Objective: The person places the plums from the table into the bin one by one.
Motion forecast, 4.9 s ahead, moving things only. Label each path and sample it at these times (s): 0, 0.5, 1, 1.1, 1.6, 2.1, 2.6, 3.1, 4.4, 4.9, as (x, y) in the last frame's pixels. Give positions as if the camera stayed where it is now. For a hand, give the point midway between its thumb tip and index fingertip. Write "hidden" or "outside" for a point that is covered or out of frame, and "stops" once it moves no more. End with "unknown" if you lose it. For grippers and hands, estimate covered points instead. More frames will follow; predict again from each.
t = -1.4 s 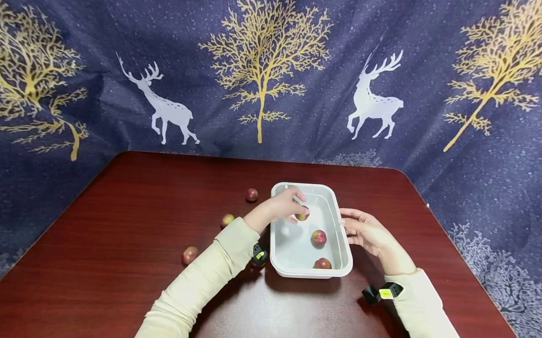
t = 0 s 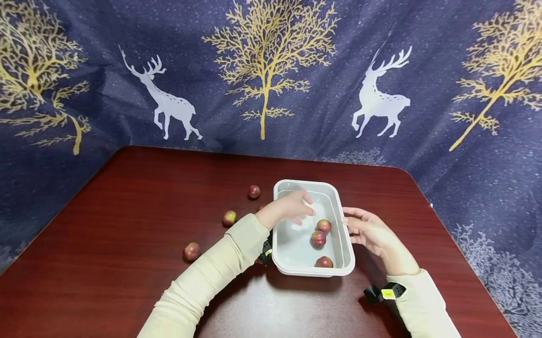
left hand: (312, 210) (312, 208) (304, 194) (302, 189) (289, 170) (275, 168) (261, 170) (255, 179) (256, 194) (254, 192)

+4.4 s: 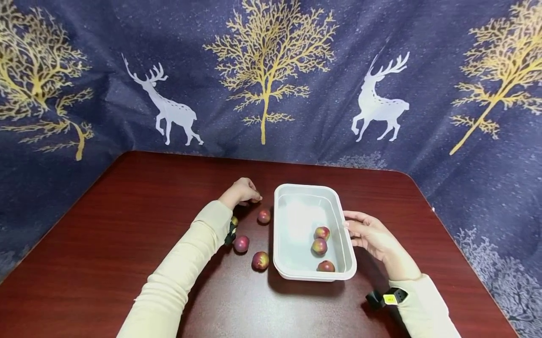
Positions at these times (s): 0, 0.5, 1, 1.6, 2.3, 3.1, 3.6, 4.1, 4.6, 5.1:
red and yellow plum: (255, 198) (255, 198) (253, 197) (255, 193) (254, 190) (269, 191) (284, 192) (296, 201) (305, 206) (311, 210)
left hand: (256, 198) (254, 196) (252, 193) (254, 187) (253, 184) (269, 182) (284, 185) (298, 194) (308, 200) (314, 206)

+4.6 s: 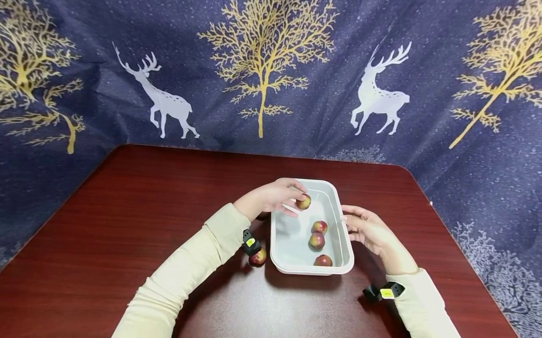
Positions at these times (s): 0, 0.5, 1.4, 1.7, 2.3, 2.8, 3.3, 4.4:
red and yellow plum: (303, 201) (309, 206) (308, 210) (318, 217) stops
left hand: (306, 195) (312, 201) (312, 198) (311, 197) (306, 193) (295, 192) (283, 198) (257, 220)

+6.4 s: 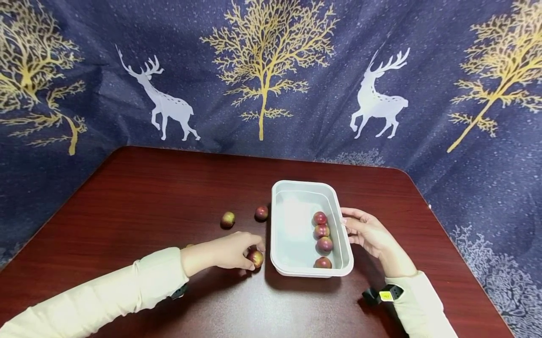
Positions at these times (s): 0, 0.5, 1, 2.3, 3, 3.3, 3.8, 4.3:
red and yellow plum: (255, 258) (253, 257) (252, 245) (289, 227) (310, 223) (316, 224) (317, 227) (281, 246)
left hand: (256, 262) (254, 261) (253, 247) (285, 222) (307, 221) (312, 223) (315, 229) (316, 229)

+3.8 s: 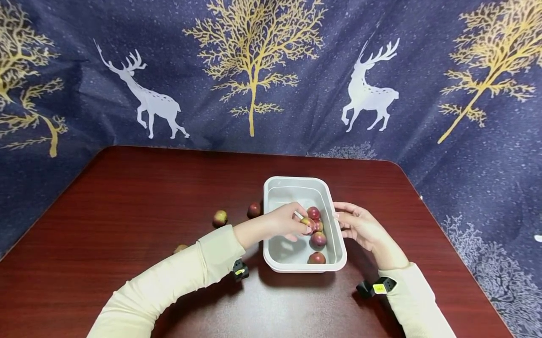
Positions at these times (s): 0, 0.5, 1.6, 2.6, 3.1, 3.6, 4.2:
red and yellow plum: (307, 225) (269, 247) stops
left hand: (308, 225) (309, 225) (299, 214) (254, 204) (225, 211) (204, 222) (190, 239)

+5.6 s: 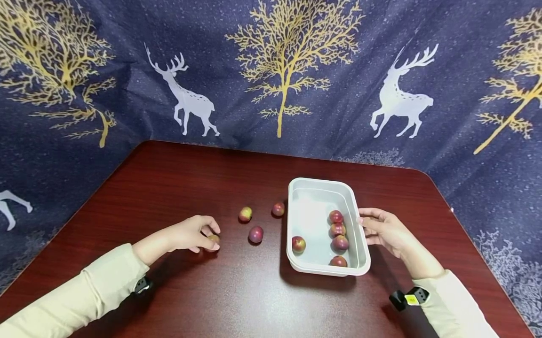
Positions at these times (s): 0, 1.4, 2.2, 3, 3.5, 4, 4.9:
reddish plum: (212, 243) (232, 233) (245, 229) (266, 211) (283, 204) (300, 200) (324, 212)
left hand: (217, 243) (234, 225) (248, 220) (269, 204) (285, 198) (303, 194) (328, 209)

